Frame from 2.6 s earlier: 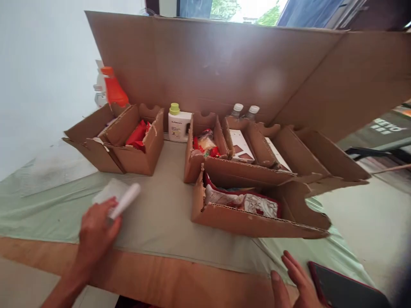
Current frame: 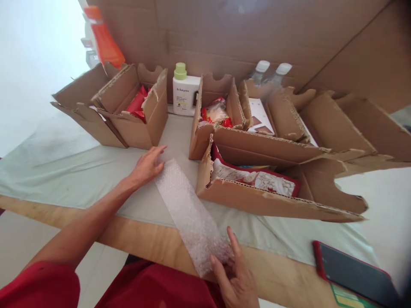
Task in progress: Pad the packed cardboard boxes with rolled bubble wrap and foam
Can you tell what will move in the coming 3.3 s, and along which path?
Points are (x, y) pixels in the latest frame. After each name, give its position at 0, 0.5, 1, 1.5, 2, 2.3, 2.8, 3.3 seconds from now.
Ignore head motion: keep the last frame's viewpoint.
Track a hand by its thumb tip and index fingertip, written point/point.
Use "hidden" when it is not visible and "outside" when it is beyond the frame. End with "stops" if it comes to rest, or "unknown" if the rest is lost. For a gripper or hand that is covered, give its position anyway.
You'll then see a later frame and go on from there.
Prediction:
bubble wrap sheet: (189, 216) (172, 214) (172, 197) (171, 188) (172, 193) (168, 206) (164, 212) (159, 212)
left hand: (159, 162)/(165, 147) (172, 154)/(184, 142) (151, 260)/(163, 229) (151, 217)/(158, 196) (158, 215)/(164, 200) (154, 228)/(164, 214) (150, 227)/(159, 211) (144, 221)/(147, 203)
right hand: (216, 254)/(226, 230) (178, 282)/(175, 254) (192, 262)/(179, 234) (188, 229)/(174, 221) (178, 233)/(170, 222) (181, 232)/(173, 225) (175, 227)/(170, 217) (166, 218)/(162, 209)

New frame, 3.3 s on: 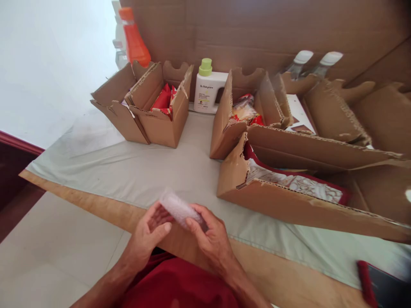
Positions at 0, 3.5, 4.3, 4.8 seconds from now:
bubble wrap sheet: (182, 210) (283, 165) (239, 181) (211, 156)
cardboard box with white and maroon pouch: (308, 181) (333, 191) (300, 236) (217, 180)
left hand: (169, 218)/(169, 200) (278, 212)/(243, 160) (214, 244)/(205, 204) (173, 180)/(163, 154)
right hand: (189, 217)/(185, 208) (340, 228)/(327, 218) (287, 261)/(291, 248) (242, 230)/(254, 208)

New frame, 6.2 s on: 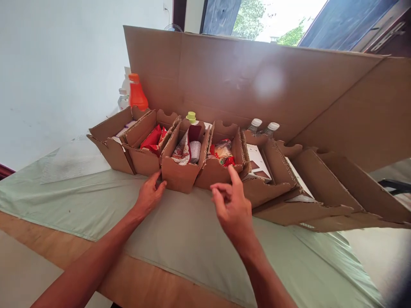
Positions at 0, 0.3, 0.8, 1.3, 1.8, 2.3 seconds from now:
cardboard box with red snack bags: (151, 143) (151, 143) (151, 143) (149, 145) (174, 252) (210, 235)
left hand: (165, 182)/(164, 173) (164, 180)/(165, 172) (163, 182)/(166, 177) (98, 244)/(109, 237) (99, 239)/(93, 208) (150, 252)/(155, 233)
right hand: (214, 189)/(222, 168) (215, 177)/(212, 181) (196, 185)/(192, 174) (149, 160)/(145, 163) (242, 262)/(236, 240) (222, 282)/(228, 274)

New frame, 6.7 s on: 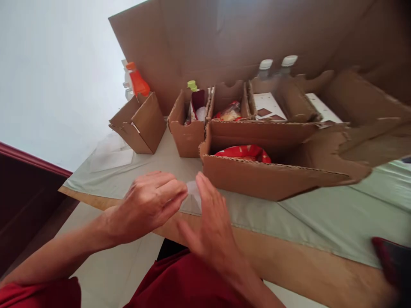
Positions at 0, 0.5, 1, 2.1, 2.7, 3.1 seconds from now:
bubble wrap sheet: (193, 193) (180, 211) (182, 201) (180, 196) (181, 198) (187, 202)
left hand: (180, 190)/(181, 197) (177, 165)/(182, 163) (165, 243)/(172, 229) (168, 220)/(172, 209) (170, 219)/(174, 207) (175, 206)/(178, 196)
right hand: (185, 213)/(197, 179) (195, 234)/(189, 228) (200, 252)/(189, 237) (192, 219)/(183, 216) (191, 217)/(183, 212) (194, 217)/(189, 209)

